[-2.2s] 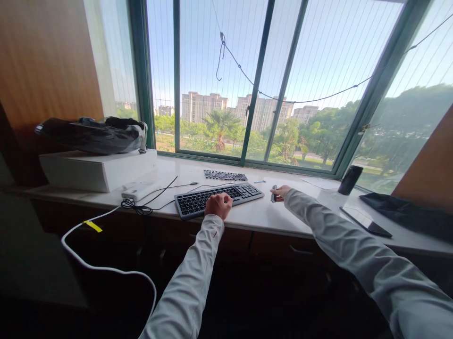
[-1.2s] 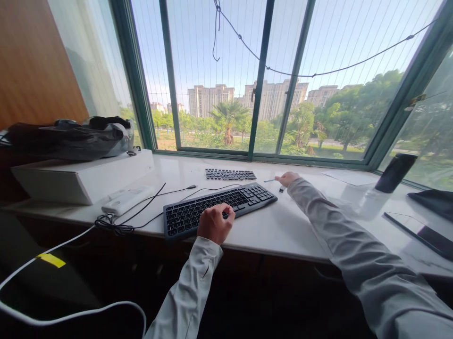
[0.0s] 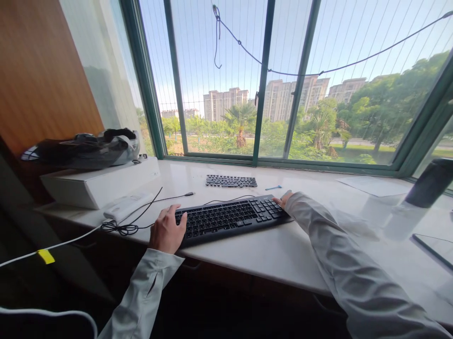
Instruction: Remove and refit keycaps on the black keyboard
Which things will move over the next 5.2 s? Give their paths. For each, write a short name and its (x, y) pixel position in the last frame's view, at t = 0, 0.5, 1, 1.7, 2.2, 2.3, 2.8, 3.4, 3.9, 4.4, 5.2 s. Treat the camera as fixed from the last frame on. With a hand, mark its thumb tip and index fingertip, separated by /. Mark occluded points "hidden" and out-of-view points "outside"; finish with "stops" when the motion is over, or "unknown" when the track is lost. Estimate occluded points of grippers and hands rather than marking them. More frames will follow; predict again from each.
black keyboard: (231, 218) (240, 210) stops
small black keycap: hidden hidden hidden hidden hidden hidden (243, 184) (234, 201) (233, 206) (236, 206) (236, 216)
left hand: (186, 211)/(183, 205) (206, 194)/(206, 188) (244, 187)/(242, 184) (241, 185)/(240, 186) (245, 188)/(245, 187) (245, 189)/(246, 187) (243, 186)/(246, 184) (236, 207)/(235, 199) (232, 206)/(234, 202) (233, 207)/(235, 202) (232, 215)/(236, 216)

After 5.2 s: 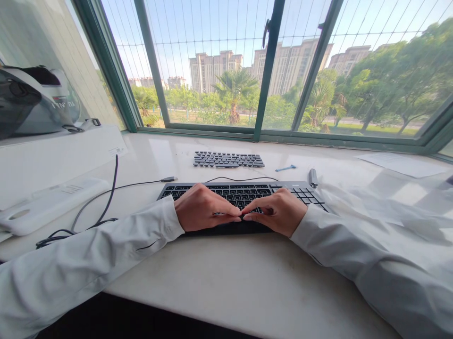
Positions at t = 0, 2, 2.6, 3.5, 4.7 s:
black spacebar keycap: (226, 166) (226, 166) (226, 166) (231, 168) (212, 208)
right hand: (244, 216)/(243, 214) (251, 217)/(245, 216) (255, 199)/(249, 197) (264, 190)/(266, 194) (225, 211)/(221, 205)

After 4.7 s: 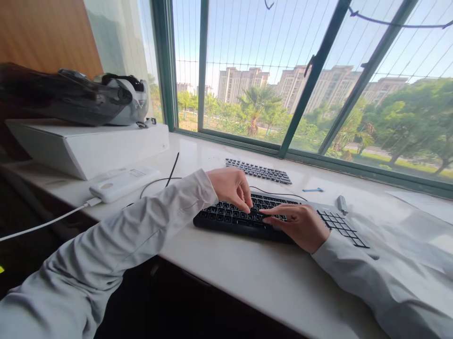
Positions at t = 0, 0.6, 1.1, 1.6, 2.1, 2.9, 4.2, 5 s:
black spacebar keycap: (256, 213) (252, 220) stops
left hand: (249, 212)/(252, 208) (247, 224)/(247, 217) (248, 226)/(249, 219) (247, 226)/(247, 218) (248, 229)/(247, 221) (249, 227)/(242, 219) (248, 227)/(239, 218) (245, 220)/(236, 211)
right hand: (265, 218)/(260, 212) (269, 227)/(258, 224) (273, 228)/(259, 226) (271, 227)/(261, 224) (275, 229)/(262, 227) (274, 229)/(263, 229) (269, 227)/(259, 225) (278, 221)/(266, 213)

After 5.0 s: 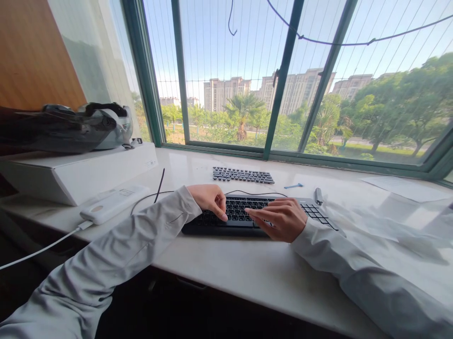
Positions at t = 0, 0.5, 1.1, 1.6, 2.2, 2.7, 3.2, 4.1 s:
small black keycap: hidden hidden hidden hidden (240, 182) (202, 200) (204, 209) (210, 217)
left hand: (228, 221)/(221, 214) (226, 223)/(218, 214) (224, 192)/(217, 187) (231, 181)/(229, 181) (236, 184)/(234, 187) (204, 208)/(202, 211) (206, 214)/(211, 206) (211, 219)/(216, 216)
right hand: (254, 218)/(245, 213) (252, 226)/(247, 226) (252, 228)/(258, 235) (259, 218)/(263, 224) (263, 213)/(270, 221) (242, 214)/(252, 221) (222, 214)/(232, 222) (216, 218)/(218, 218)

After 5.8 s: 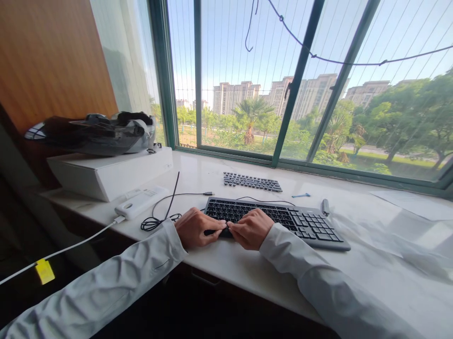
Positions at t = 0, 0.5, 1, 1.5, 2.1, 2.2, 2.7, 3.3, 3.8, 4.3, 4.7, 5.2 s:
small black keycap: hidden hidden hidden hidden (232, 212) (232, 212) (235, 209) (232, 213) (230, 215) (227, 217) (224, 219) (224, 220)
left hand: (220, 231)/(229, 229) (210, 209)/(208, 210) (225, 186)/(224, 187) (237, 185)/(237, 185) (232, 213)/(226, 214) (232, 212)/(226, 212) (231, 212)/(233, 206) (229, 212)/(230, 210) (224, 214)/(229, 214) (222, 213)/(225, 213) (220, 219)/(222, 216) (221, 220)/(225, 216)
right hand: (232, 228)/(232, 229) (234, 229)/(226, 227) (239, 213)/(238, 213) (242, 212)/(241, 214) (234, 211)/(236, 209) (233, 211)/(235, 208) (235, 211)/(236, 209) (232, 212)/(233, 214) (231, 215)/(230, 213) (229, 219)/(226, 214) (229, 220)/(224, 216) (229, 221)/(223, 217)

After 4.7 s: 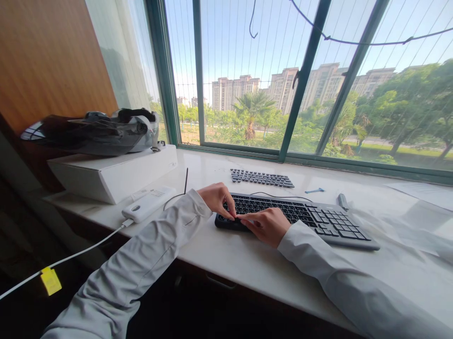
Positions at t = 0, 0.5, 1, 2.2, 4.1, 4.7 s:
left hand: (234, 219)/(237, 215) (236, 221)/(240, 216) (235, 222)/(238, 216) (237, 222)/(237, 215) (226, 191)/(224, 190) (241, 183)/(239, 181)

